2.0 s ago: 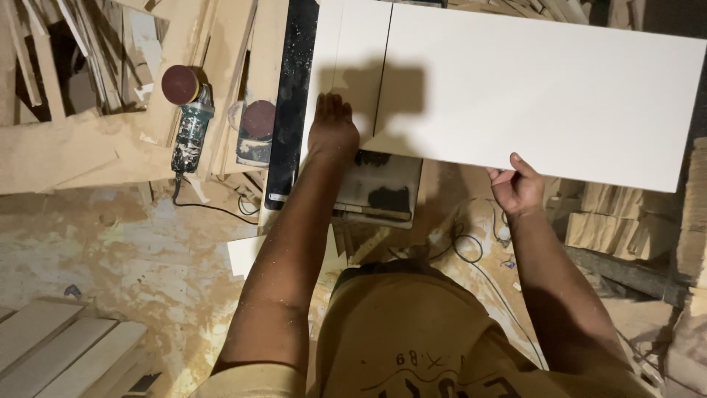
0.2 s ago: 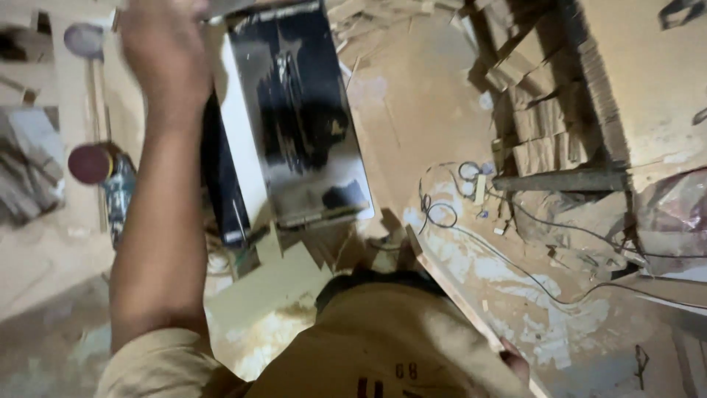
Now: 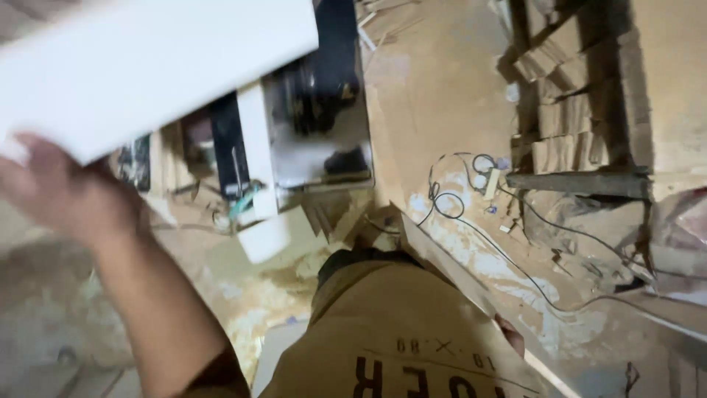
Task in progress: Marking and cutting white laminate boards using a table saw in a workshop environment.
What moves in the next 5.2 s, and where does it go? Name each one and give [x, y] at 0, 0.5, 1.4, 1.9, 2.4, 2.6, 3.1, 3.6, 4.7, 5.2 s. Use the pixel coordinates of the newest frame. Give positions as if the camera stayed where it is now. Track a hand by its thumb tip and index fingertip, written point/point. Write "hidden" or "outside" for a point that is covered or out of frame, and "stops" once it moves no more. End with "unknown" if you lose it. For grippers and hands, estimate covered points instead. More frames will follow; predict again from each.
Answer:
large white laminate board: [475, 298] [530, 267] [484, 259] [428, 224] [433, 217] [434, 205] [434, 194] [433, 170] [430, 101] [427, 77]
narrow white laminate strip: [155, 72] [245, 288] [260, 252] stops
left hand: [32, 126]/[20, 114] [186, 321]/[194, 322] [256, 270]/[262, 231] [292, 271]/[281, 240] [288, 263]/[280, 237] [291, 255]/[278, 234] [316, 281]/[296, 243] [307, 252]/[292, 217] [291, 182]/[284, 149] [285, 162]/[281, 127]
right hand: [500, 328]/[496, 319] [531, 303]/[529, 291] [481, 332]/[472, 326] [444, 278]/[439, 260] [493, 262]/[485, 251] [494, 257]/[482, 261] [481, 244]/[484, 283] [482, 222]/[481, 238] [468, 166]/[467, 164] [470, 131]/[469, 141]

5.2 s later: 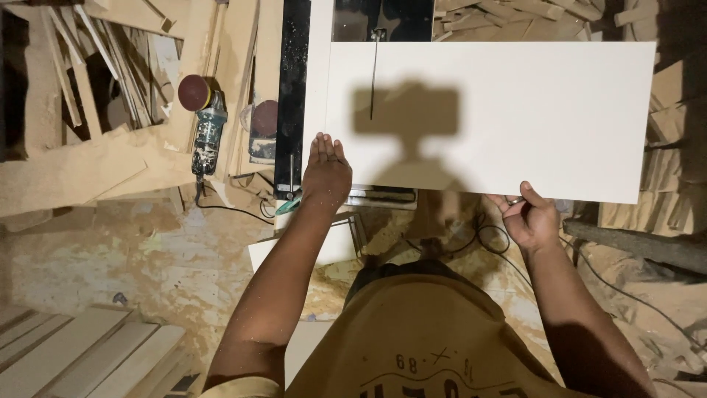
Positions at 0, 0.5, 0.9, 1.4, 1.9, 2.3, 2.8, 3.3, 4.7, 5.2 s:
large white laminate board: [486, 118] [485, 115] [482, 116] [479, 117] [477, 113] [475, 101] [474, 86] [474, 73] [506, 326] [490, 342]
left hand: [333, 176]/[336, 143] [333, 172]/[336, 141] [334, 167]/[335, 141] [334, 163]/[336, 141] [339, 158]/[337, 135] [341, 153]/[337, 125] [341, 140]/[336, 113] [345, 122]/[337, 101] [332, 36]/[342, 6] outside
right hand: [523, 179]/[520, 189] [490, 182]/[486, 185] [463, 178]/[456, 182] [460, 176]/[454, 180] [458, 169]/[452, 173] [458, 157]/[450, 160] [460, 146]/[454, 143] [464, 135]/[458, 136] [498, 343]/[505, 336] unknown

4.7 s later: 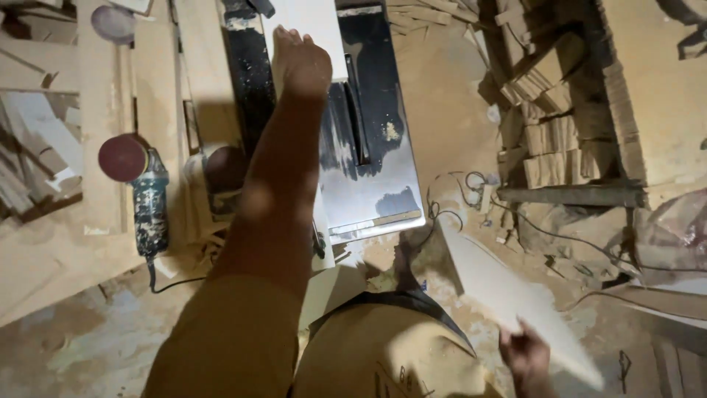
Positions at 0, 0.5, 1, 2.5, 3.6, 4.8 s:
large white laminate board: [517, 301] [502, 319] [490, 334] [470, 276] [450, 230] [441, 185]
narrow white laminate strip: [315, 31] [308, 8] [184, 98] [292, 317] stops
left hand: [306, 72]/[308, 39] [293, 26]/[294, 18] [80, 204]/[60, 170] [371, 340]/[348, 297] [382, 327]/[355, 290] [356, 264]/[344, 242]

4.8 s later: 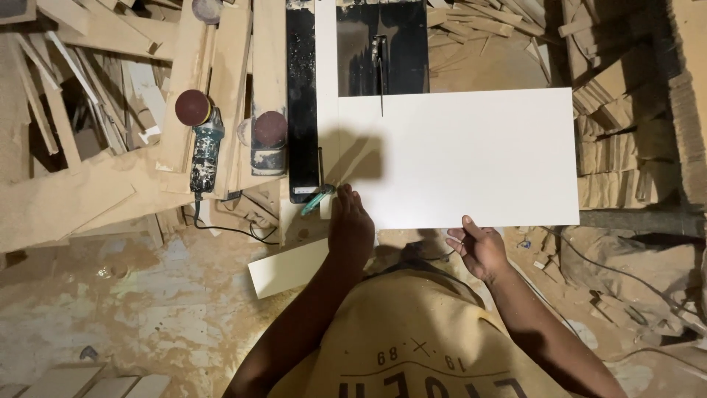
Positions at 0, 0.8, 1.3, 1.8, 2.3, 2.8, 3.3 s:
large white laminate board: [457, 159] [457, 130] [456, 114] [456, 100] [456, 89] [455, 75] [460, 63]
left hand: [363, 219]/[355, 197] [363, 189]/[353, 174] [362, 172]/[353, 155] [364, 153]/[351, 138] [362, 142]/[351, 125] [361, 130]/[351, 111] [359, 117]/[351, 99]
right hand: [465, 220]/[461, 229] [463, 189]/[455, 195] [460, 174]/[459, 179] [460, 156]/[454, 158] [459, 145]/[452, 141] [460, 134]/[453, 129] [458, 122]/[452, 119]

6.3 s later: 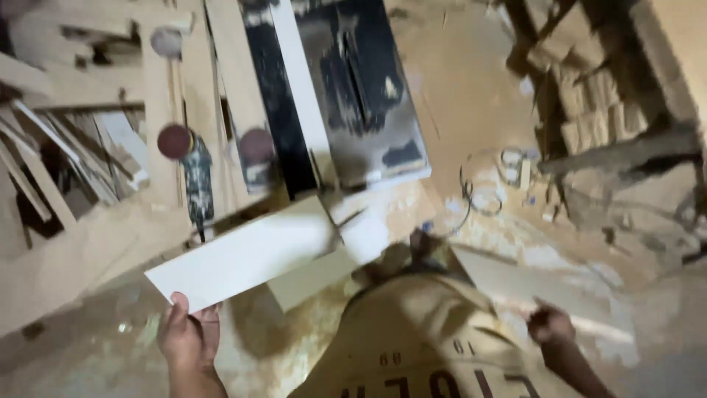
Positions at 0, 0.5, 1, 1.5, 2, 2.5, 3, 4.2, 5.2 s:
large white laminate board: [541, 301] [564, 247] [513, 201] [464, 202] [447, 196] [445, 184] [441, 171] [427, 120] [418, 74]
narrow white laminate strip: [243, 256] [318, 264] [319, 263] [311, 276] stops
left hand: [177, 295]/[188, 269] [265, 301]/[264, 301] [339, 289]/[318, 251] [386, 271]/[362, 234] [375, 260]/[356, 235] [390, 258]/[357, 225] [398, 267]/[373, 219] [363, 204]/[351, 170] [355, 144]/[341, 123]
right hand: [538, 301]/[540, 302] [558, 285]/[557, 285] [521, 276]/[522, 260] [488, 258]/[484, 275] [547, 226]/[549, 209] [535, 213]/[541, 181] [527, 199]/[537, 165] [509, 147]/[522, 113] [493, 101]/[499, 100]

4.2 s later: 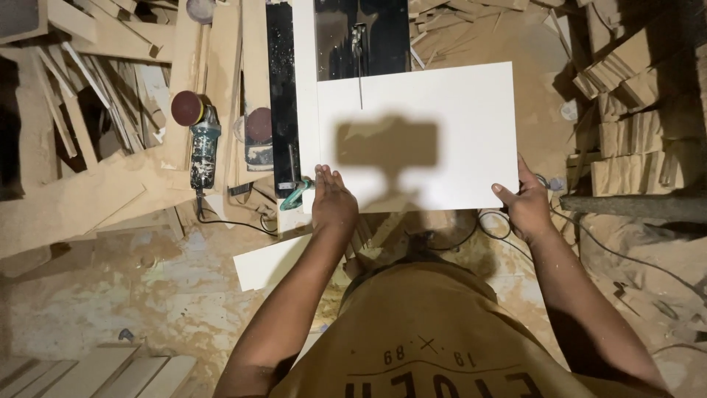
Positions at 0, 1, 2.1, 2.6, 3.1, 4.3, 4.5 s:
large white laminate board: [418, 139] [418, 90] [419, 51] [429, 41] [447, 34] [497, 329] [505, 373]
narrow white laminate strip: hidden hidden hidden [338, 48] [338, 29] outside hidden
left hand: [338, 208]/[334, 173] [339, 149]/[332, 125] [344, 115]/[331, 90] [338, 104]/[330, 77] [343, 78]/[330, 58] outside outside
right hand: [496, 183]/[518, 151] [494, 131]/[503, 131] [492, 90]/[500, 94] [491, 74]/[501, 80] [501, 72]/[512, 74] unknown

